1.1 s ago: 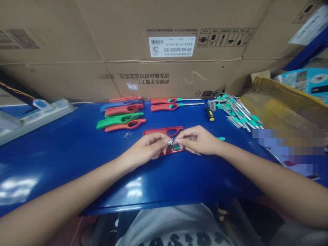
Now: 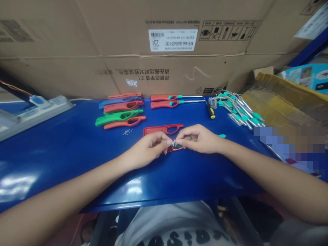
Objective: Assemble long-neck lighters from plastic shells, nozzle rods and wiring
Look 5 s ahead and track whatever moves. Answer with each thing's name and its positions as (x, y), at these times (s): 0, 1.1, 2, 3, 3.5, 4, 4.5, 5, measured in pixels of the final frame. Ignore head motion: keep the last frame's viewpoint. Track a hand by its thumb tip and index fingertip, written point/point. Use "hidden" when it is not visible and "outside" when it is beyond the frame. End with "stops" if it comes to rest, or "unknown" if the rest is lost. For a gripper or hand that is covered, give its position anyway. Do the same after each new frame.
right hand: (175, 146)/(177, 146) (174, 141)/(178, 143) (174, 142)/(177, 144) (174, 140)/(178, 143) (173, 139)/(177, 141) stops

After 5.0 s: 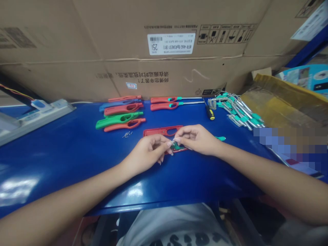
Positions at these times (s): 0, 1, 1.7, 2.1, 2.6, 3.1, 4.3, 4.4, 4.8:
left hand: (174, 143)/(172, 149) (174, 140)/(170, 147) (172, 142)/(172, 147) (171, 149)/(166, 148) (166, 151)/(167, 151) (163, 155)/(164, 153) (168, 155)/(174, 153) stops
right hand: (173, 141)/(176, 142) (174, 140)/(175, 140) (173, 140)/(175, 141) (175, 133)/(176, 135) (175, 134)/(176, 136) (176, 146)/(170, 145) (186, 149)/(184, 148) (186, 149)/(182, 146) (185, 149)/(185, 148)

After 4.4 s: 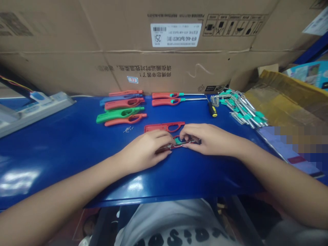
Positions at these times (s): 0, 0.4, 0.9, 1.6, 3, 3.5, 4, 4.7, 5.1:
red lighter cover half-shell: (164, 127) (164, 127) (164, 127) (164, 127) (172, 126) (172, 137) (172, 142) stops
left hand: (170, 151)/(176, 148) (171, 148)/(178, 148) (171, 149)/(178, 148) (169, 149)/(179, 148) (162, 133)/(168, 125) (166, 147)/(168, 139) (163, 152)/(167, 144) stops
right hand: (187, 145)/(184, 142) (187, 145)/(186, 144) (191, 143)/(188, 143) (191, 141)/(190, 143) (185, 124)/(187, 122) (182, 140)/(177, 130) (182, 147)/(179, 137) stops

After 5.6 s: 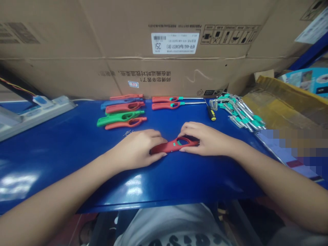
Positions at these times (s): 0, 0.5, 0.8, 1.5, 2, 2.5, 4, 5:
red lighter body with wiring and nozzle rod: (174, 150) (174, 149) (174, 145) (174, 138) (173, 131) (175, 138) (164, 124) (171, 133)
red lighter cover half-shell: (172, 146) (172, 145) (173, 142) (173, 136) (173, 129) (174, 137) (163, 124) (169, 132)
green nozzle collar: hidden hidden hidden hidden hidden (235, 137) (202, 115) (187, 131)
left hand: (163, 153)/(166, 147) (162, 154)/(165, 147) (164, 149)/(164, 145) (167, 143)/(166, 142) (163, 136)/(165, 133) (170, 146)/(170, 131) (155, 132)/(153, 128) (161, 138)/(162, 134)
right hand: (182, 151)/(179, 141) (181, 151)/(177, 140) (182, 149)/(178, 141) (184, 139)/(184, 139) (188, 134)/(184, 126) (184, 135)/(183, 139) (203, 121)/(199, 109) (187, 133)/(186, 130)

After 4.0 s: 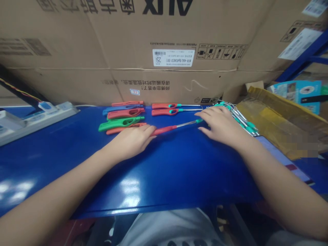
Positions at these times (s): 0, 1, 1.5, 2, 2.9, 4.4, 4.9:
red lighter body with wiring and nozzle rod: (163, 130) (169, 138) (168, 142) (168, 143) (169, 146) (166, 140) (165, 142)
red lighter cover half-shell: (162, 130) (168, 138) (167, 141) (167, 142) (168, 145) (165, 139) (164, 140)
green nozzle collar: (199, 121) (185, 136) (183, 140) (183, 140) hidden (186, 140) (183, 142)
left hand: (154, 137)/(152, 133) (160, 144)/(161, 139) (164, 149)/(155, 154) (163, 150)/(156, 155) (163, 153)/(161, 155) (162, 148)/(153, 152) (163, 149)/(152, 152)
right hand: (200, 127)/(196, 116) (185, 138)/(184, 136) (186, 141)/(181, 141) (185, 141)/(181, 143) (184, 146)/(183, 150) (187, 141)/(186, 143) (184, 143)/(181, 144)

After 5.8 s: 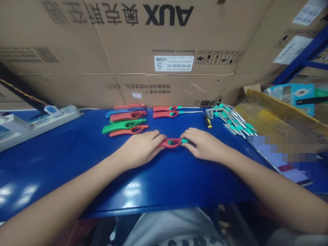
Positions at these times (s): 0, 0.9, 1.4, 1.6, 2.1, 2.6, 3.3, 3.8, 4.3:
red lighter body with wiring and nozzle rod: (170, 143) (174, 148) (178, 154) (177, 153) (182, 146) stops
red lighter cover half-shell: (169, 142) (173, 147) (177, 153) (176, 153) (181, 146) stops
green nozzle collar: (184, 141) (191, 142) (194, 141) (195, 141) (199, 141) hidden hidden (199, 140) (200, 140)
black and yellow screwdriver: (208, 122) (216, 110) (151, 130) (149, 132) (194, 119) (194, 120) (192, 123) stops
left hand: (163, 146)/(164, 140) (156, 155)/(162, 151) (159, 161)/(168, 154) (164, 161)/(168, 154) (173, 157)/(178, 143) (174, 149)/(172, 138) (171, 147)/(173, 148) stops
right hand: (183, 144)/(182, 143) (212, 111)/(211, 108) (157, 127)/(156, 125) (154, 129)/(154, 127) (204, 99)/(196, 112) (204, 100)/(194, 115) (196, 107)/(194, 117) (198, 108)/(198, 118) (195, 111)/(196, 118)

